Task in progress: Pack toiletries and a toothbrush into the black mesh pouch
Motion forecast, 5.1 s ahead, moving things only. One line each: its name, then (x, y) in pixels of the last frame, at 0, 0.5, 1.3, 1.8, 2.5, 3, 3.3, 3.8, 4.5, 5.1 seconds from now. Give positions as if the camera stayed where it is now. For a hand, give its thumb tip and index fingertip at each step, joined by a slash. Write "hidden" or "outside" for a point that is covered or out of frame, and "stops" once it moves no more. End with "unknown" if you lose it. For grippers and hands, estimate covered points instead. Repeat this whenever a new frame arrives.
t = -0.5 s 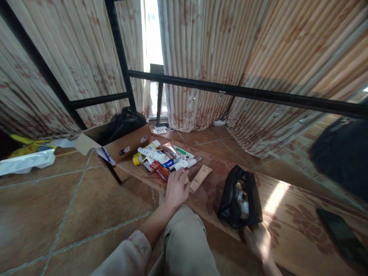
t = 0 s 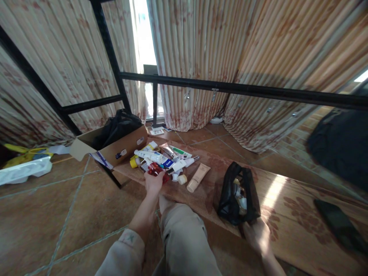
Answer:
red bottle: (158, 171) (193, 165) (195, 172) stops
blue and black toothbrush: hidden hidden hidden hidden (176, 165) (242, 142) (245, 165) (238, 159) (238, 161) (235, 159)
left hand: (163, 171)/(152, 172) (191, 174)/(188, 167) (166, 168)/(163, 165) (162, 166)/(156, 165) (185, 174)/(180, 170) (252, 156)/(253, 162) (255, 171)/(255, 166) (243, 166)/(243, 170) (241, 162)/(241, 169) (237, 159)/(238, 172)
right hand: (244, 218)/(244, 217) (244, 217)/(244, 214) (244, 219)/(244, 218) (243, 217)/(243, 216) (244, 216)/(242, 212) (244, 214)/(240, 210) (244, 214)/(240, 208) stops

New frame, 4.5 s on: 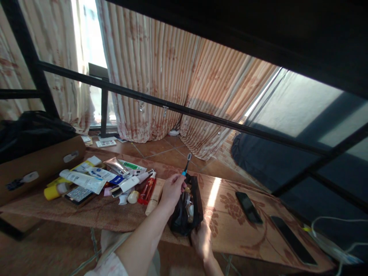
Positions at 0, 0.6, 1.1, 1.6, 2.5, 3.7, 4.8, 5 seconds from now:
left hand: (186, 174)/(187, 181) (183, 172)/(185, 184) (186, 173)/(188, 175) (188, 179)/(191, 174) (186, 179)/(189, 181) (181, 181)/(186, 184) (178, 181)/(184, 187) (179, 182)/(184, 188)

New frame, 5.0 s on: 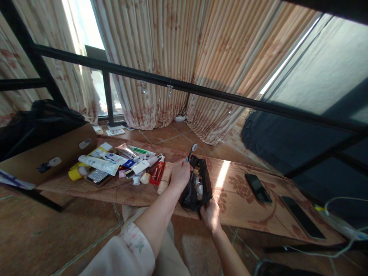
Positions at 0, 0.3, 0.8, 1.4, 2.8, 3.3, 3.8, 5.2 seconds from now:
left hand: (187, 164)/(192, 169) (187, 164)/(192, 168) (189, 166)/(192, 164) (193, 165)/(193, 162) (187, 158)/(191, 164) (190, 157)/(193, 164) (191, 160)/(193, 164) (188, 157)/(191, 165)

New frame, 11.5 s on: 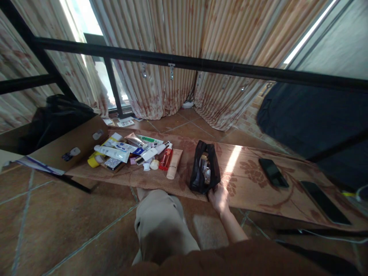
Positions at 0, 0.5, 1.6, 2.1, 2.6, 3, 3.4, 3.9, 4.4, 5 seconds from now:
blue and black toothbrush: hidden hidden (196, 146) (194, 145) (192, 144) (195, 142) (196, 142) (194, 140) (198, 137) (197, 135)

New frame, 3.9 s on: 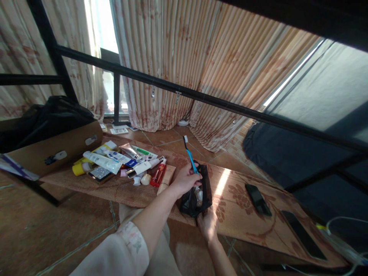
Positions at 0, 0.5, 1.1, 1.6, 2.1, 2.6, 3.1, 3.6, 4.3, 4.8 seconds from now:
blue and black toothbrush: (191, 159) (195, 157) (195, 155) (196, 155) (199, 156) (197, 160) (194, 159) (192, 158) (188, 159) (189, 160)
left hand: (201, 177)/(200, 167) (199, 175)/(202, 170) (199, 172)/(202, 172) (201, 169)/(198, 175) (203, 175)/(202, 173) (202, 178)/(202, 168) (197, 177)/(199, 167) (195, 167)/(195, 173) (189, 164)/(191, 168) (188, 164)/(191, 170)

